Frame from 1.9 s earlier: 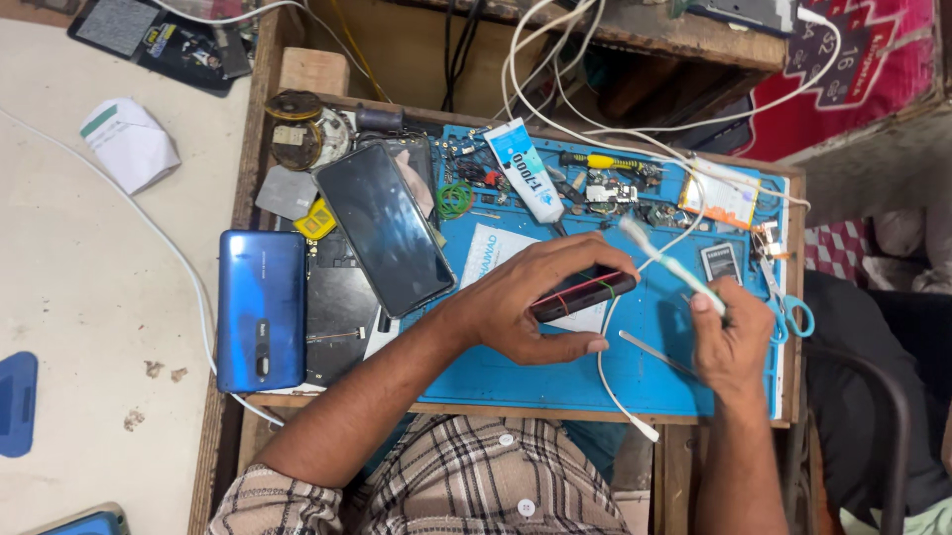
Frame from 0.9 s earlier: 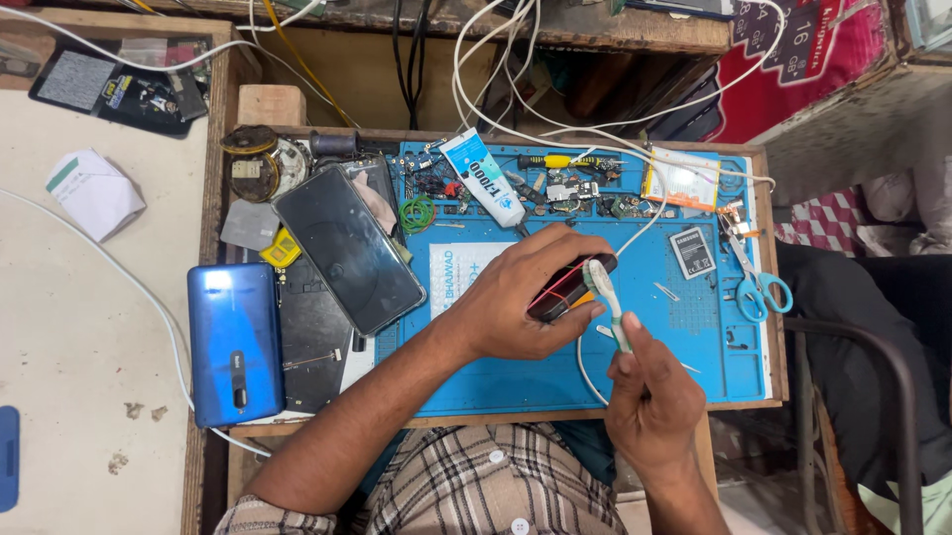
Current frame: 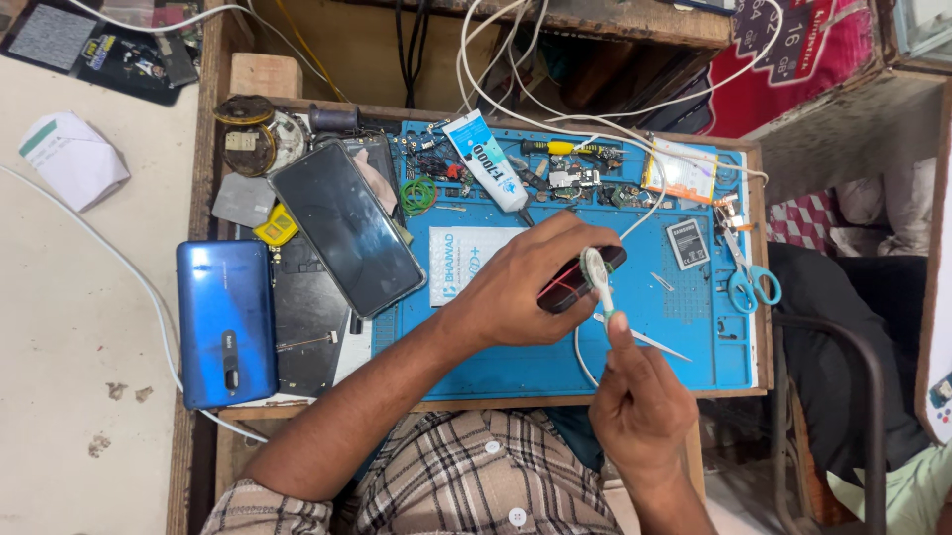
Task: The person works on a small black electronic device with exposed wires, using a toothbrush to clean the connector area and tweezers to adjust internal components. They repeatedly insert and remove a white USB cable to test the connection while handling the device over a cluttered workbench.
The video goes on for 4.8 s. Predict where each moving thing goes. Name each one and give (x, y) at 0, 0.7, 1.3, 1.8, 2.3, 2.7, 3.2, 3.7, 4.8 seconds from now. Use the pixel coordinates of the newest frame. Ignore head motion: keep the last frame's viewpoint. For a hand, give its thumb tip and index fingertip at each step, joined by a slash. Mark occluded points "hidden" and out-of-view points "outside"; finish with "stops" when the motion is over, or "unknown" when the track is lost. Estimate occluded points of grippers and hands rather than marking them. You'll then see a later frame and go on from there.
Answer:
black phone wrapped in rubber bands: (574, 281) (580, 279) (600, 274) (582, 240) (605, 287) (628, 297) (658, 284) (610, 305) (618, 288)
green and white toothbrush: (610, 312) (616, 312) (650, 303) (715, 360) (666, 322) (677, 317) (694, 312) hidden (655, 321)
black smartphone in clear case: (347, 229) (347, 229) (347, 229) (347, 229) (347, 229) (304, 206) outside outside (35, 446)
left hand: (595, 301)/(619, 241) (601, 300)/(618, 240) (623, 300)/(641, 232) (629, 296)/(618, 219) (578, 374)/(548, 222) (397, 250)/(232, 164) (68, 417)/outside (49, 483)/outside outside
right hand: (623, 346)/(619, 310) (624, 340)/(628, 319) (647, 332)/(651, 306) (668, 359)/(700, 296) (582, 377)/(621, 297) (632, 386)/(604, 312) (658, 368)/(624, 308) (587, 295)/(572, 259) (618, 363)/(598, 306)

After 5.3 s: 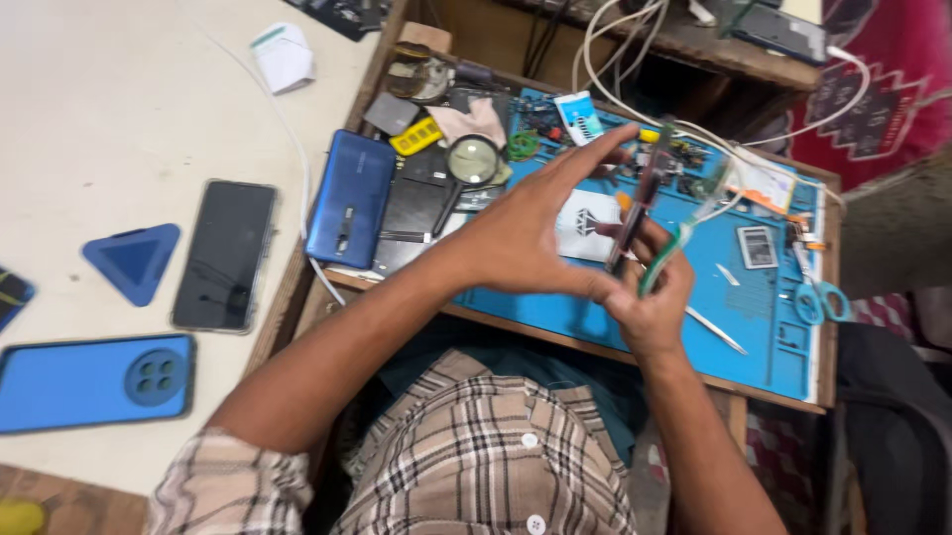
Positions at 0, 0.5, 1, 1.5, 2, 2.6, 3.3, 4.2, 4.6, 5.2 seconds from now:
black phone wrapped in rubber bands: (640, 201) (600, 122) (630, 219) (632, 235) (630, 235) (635, 227) (628, 234) (646, 252) (635, 240) (670, 252)
green and white toothbrush: (677, 238) (663, 211) (777, 249) (688, 271) (669, 277) (672, 267) (656, 278) (721, 287) stops
left hand: (613, 301)/(622, 126) (632, 173)/(623, 98) (638, 274)/(668, 188) (633, 300)/(669, 203) (635, 298)/(672, 208) (624, 298)/(668, 204) (623, 298)/(668, 207) (697, 284)/(661, 198) (696, 264)/(639, 192) (674, 299)/(732, 215)
right hand: (609, 291)/(633, 224) (612, 245)/(649, 203) (757, 271)/(727, 248) (684, 301)/(701, 258) (669, 304)/(682, 265) (676, 303)/(688, 261) (660, 316)/(671, 273) (684, 308)/(701, 279) (685, 310)/(695, 278) (704, 311)/(735, 267)

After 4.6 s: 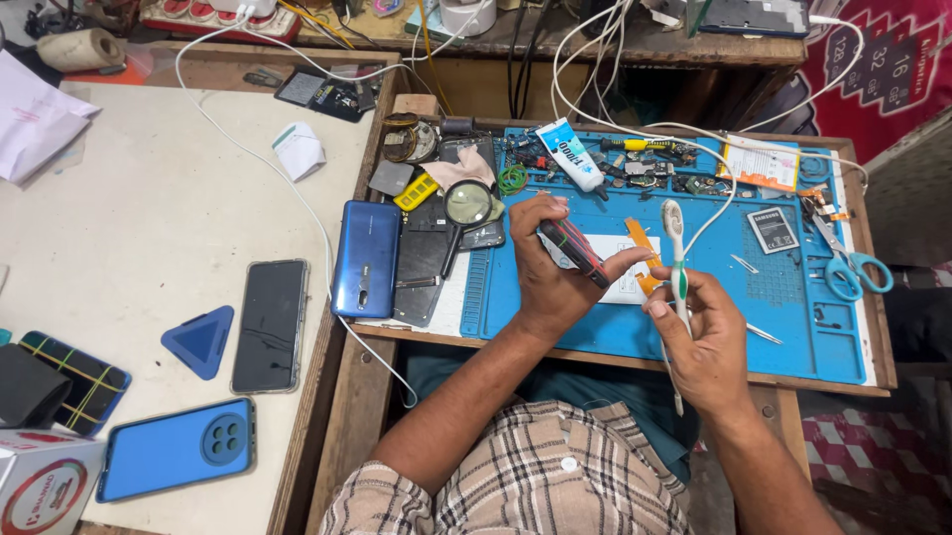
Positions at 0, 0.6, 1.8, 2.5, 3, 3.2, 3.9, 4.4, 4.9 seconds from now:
black phone wrapped in rubber bands: (574, 251) (610, 255) (600, 246) (597, 245) (597, 241) (594, 244) (600, 238) (599, 252) (595, 250)
green and white toothbrush: (680, 282) (671, 277) (641, 274) (645, 267) (637, 265) (630, 265) (638, 265) (679, 280) (663, 290)
left hand: (642, 260)/(559, 209) (629, 298)/(652, 209) (621, 296)/(645, 209) (600, 307)/(637, 210) (594, 298)/(638, 209) (587, 296)/(638, 210) (600, 288)/(641, 208) (603, 303)/(644, 215) (606, 299)/(640, 214)
right hand: (656, 304)/(660, 272) (666, 302)/(681, 254) (641, 301)/(642, 257) (661, 302)/(644, 248) (651, 302)/(636, 249) (645, 301)/(638, 252) (648, 303)/(645, 252) (682, 304)/(687, 263) (665, 311)/(665, 272)

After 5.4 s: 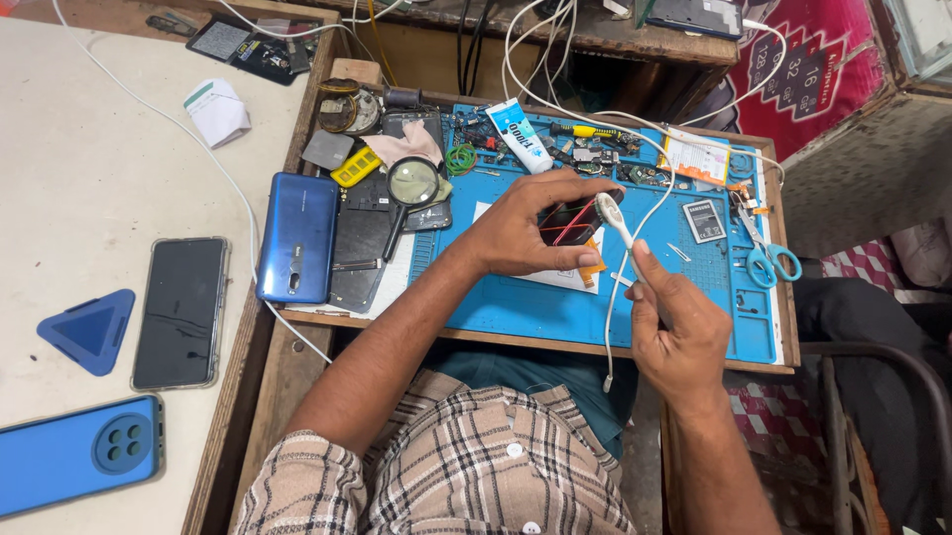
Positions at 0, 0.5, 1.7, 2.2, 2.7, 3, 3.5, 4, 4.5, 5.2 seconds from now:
black phone wrapped in rubber bands: (574, 220) (574, 219) (579, 225) (579, 238) (574, 240) (581, 249) (554, 216) (566, 186) (560, 202) (560, 220)
green and white toothbrush: (637, 260) (635, 262) (690, 261) (692, 256) (678, 263) (671, 264) (756, 222) (722, 208) (684, 198) (684, 198)
white screen protector packet: (541, 253) (541, 253) (541, 253) (541, 253) (541, 253) (541, 253) (541, 253) (541, 253) (524, 224) (504, 219)
small thin metal pin: (680, 253) (680, 253) (680, 253) (680, 253) (680, 253) (680, 253) (680, 253) (680, 253) (690, 258) (655, 246)
left hand: (595, 268)/(618, 189) (598, 264)/(617, 185) (588, 295)/(619, 191) (645, 274)/(577, 191) (643, 263)/(560, 199) (644, 263)/(574, 214) (617, 244)/(551, 168) (585, 223)/(606, 156) (562, 233)/(597, 185) (560, 244)/(596, 208)
right hand: (643, 288)/(640, 242) (639, 287)/(636, 244) (701, 288)/(686, 236) (656, 284)/(661, 243) (643, 290)/(649, 247) (635, 293)/(641, 251) (735, 257)/(733, 226) (740, 255)/(729, 246) (700, 258)/(703, 256) (661, 237)/(665, 230)

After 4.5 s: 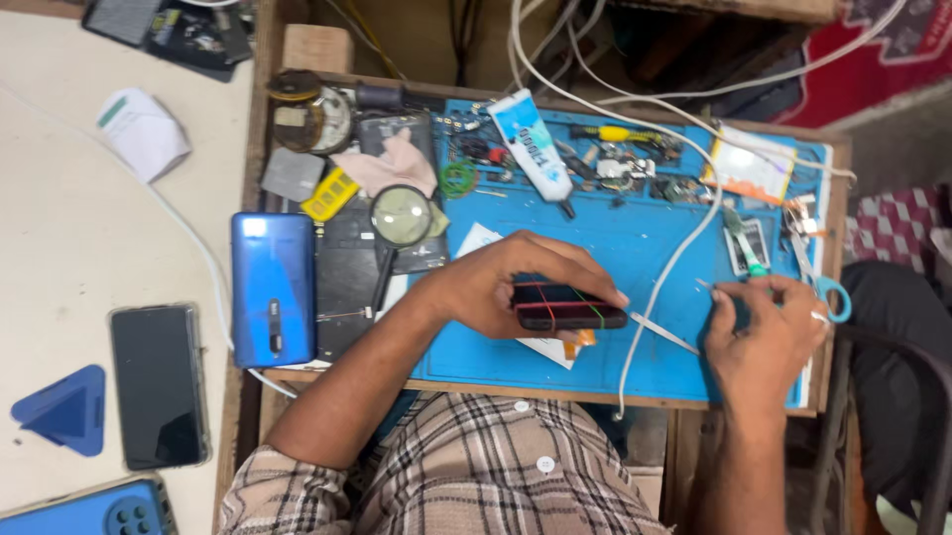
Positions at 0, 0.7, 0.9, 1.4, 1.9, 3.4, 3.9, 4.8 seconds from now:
black phone wrapped in rubber bands: (568, 308) (566, 317) (561, 319) (555, 325) (536, 282) (609, 290) stops
white screen protector packet: (518, 294) (522, 222) stops
small thin metal pin: (705, 284) (672, 311) (655, 329) (668, 298) (677, 304) (689, 303) hidden hidden
left hand: (567, 344)/(622, 302) (563, 343)/(615, 320) (560, 347)/(610, 325) (559, 354)/(604, 332) (551, 319)/(578, 264) (606, 339)/(663, 290) stops
right hand: (719, 297)/(724, 296) (686, 317)/(693, 314) (673, 330)/(676, 331) (687, 312)/(675, 296) (684, 308)/(689, 299) (736, 344)/(753, 331) (652, 314)/(674, 309) (639, 307)/(664, 311)

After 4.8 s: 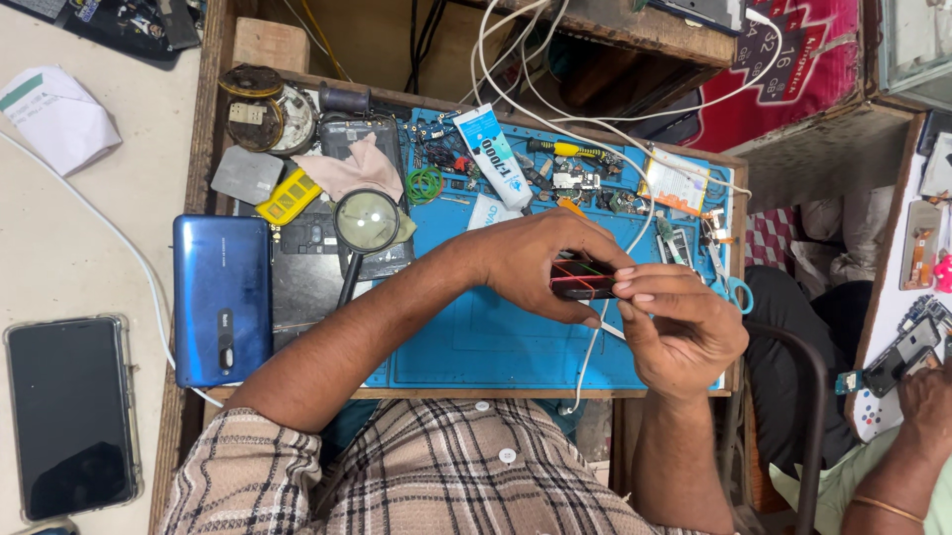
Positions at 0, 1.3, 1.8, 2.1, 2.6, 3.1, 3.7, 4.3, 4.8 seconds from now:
right hand: (620, 296)/(643, 299) (615, 288)/(641, 302) (624, 293)/(630, 296) (633, 303)/(638, 299) (662, 290)/(685, 287) (645, 295)/(668, 292) (635, 294)/(658, 294) (628, 300)/(653, 300) (625, 295)/(656, 299)

